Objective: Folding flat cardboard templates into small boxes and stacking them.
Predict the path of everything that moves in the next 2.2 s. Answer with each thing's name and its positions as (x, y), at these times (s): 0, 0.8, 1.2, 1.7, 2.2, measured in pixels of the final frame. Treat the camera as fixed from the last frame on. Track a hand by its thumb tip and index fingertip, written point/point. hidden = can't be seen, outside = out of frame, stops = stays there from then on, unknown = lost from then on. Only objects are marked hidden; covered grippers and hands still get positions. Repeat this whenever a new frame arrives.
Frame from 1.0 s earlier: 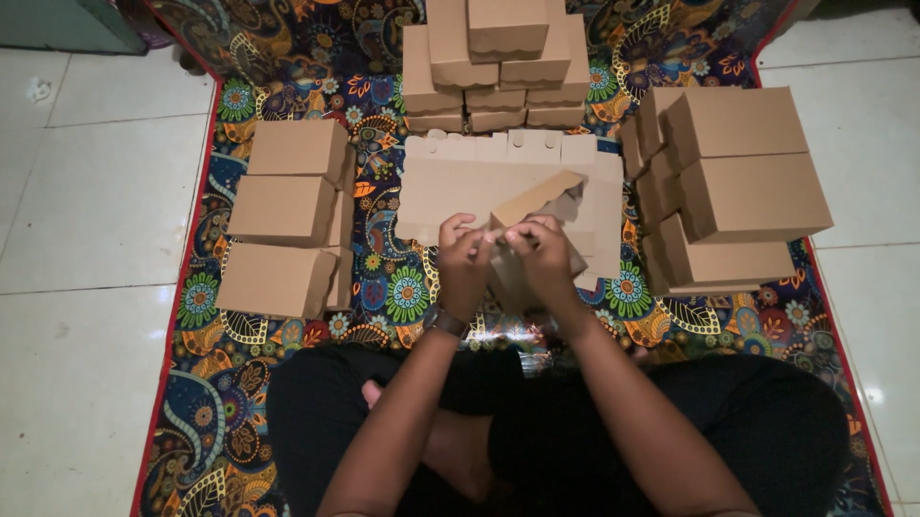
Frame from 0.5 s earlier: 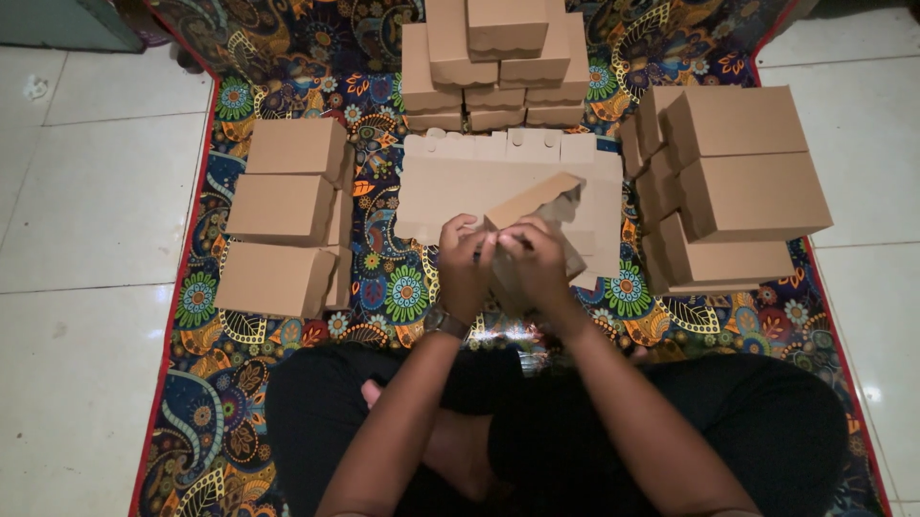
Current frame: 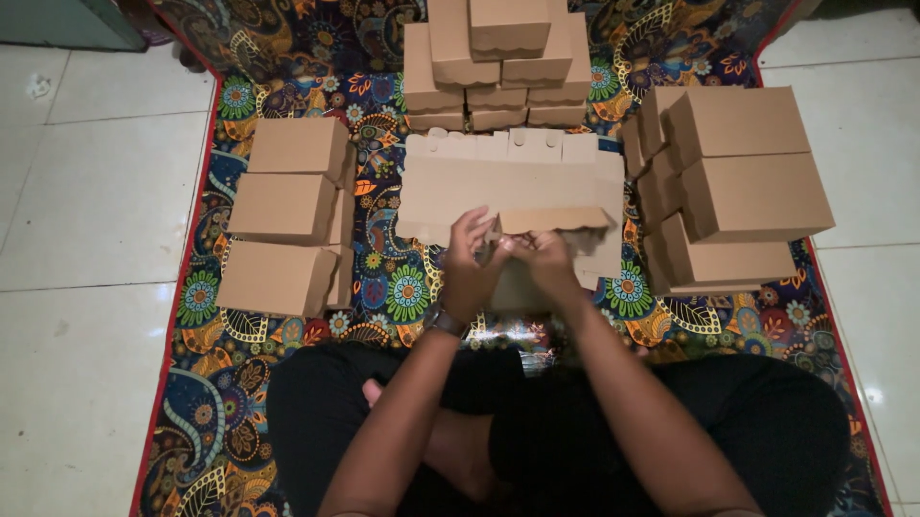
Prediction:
partly folded brown cardboard box: (548, 253) (507, 259) (480, 246) (467, 249) (457, 246)
left hand: (510, 240)/(484, 209) (454, 228)/(454, 206) (427, 219)/(424, 197) (493, 233)/(475, 228) (494, 237)/(499, 231)
right hand: (505, 248)/(512, 238) (495, 240)/(506, 242) (529, 223)/(545, 206) (511, 234)/(526, 215) (509, 239)/(505, 238)

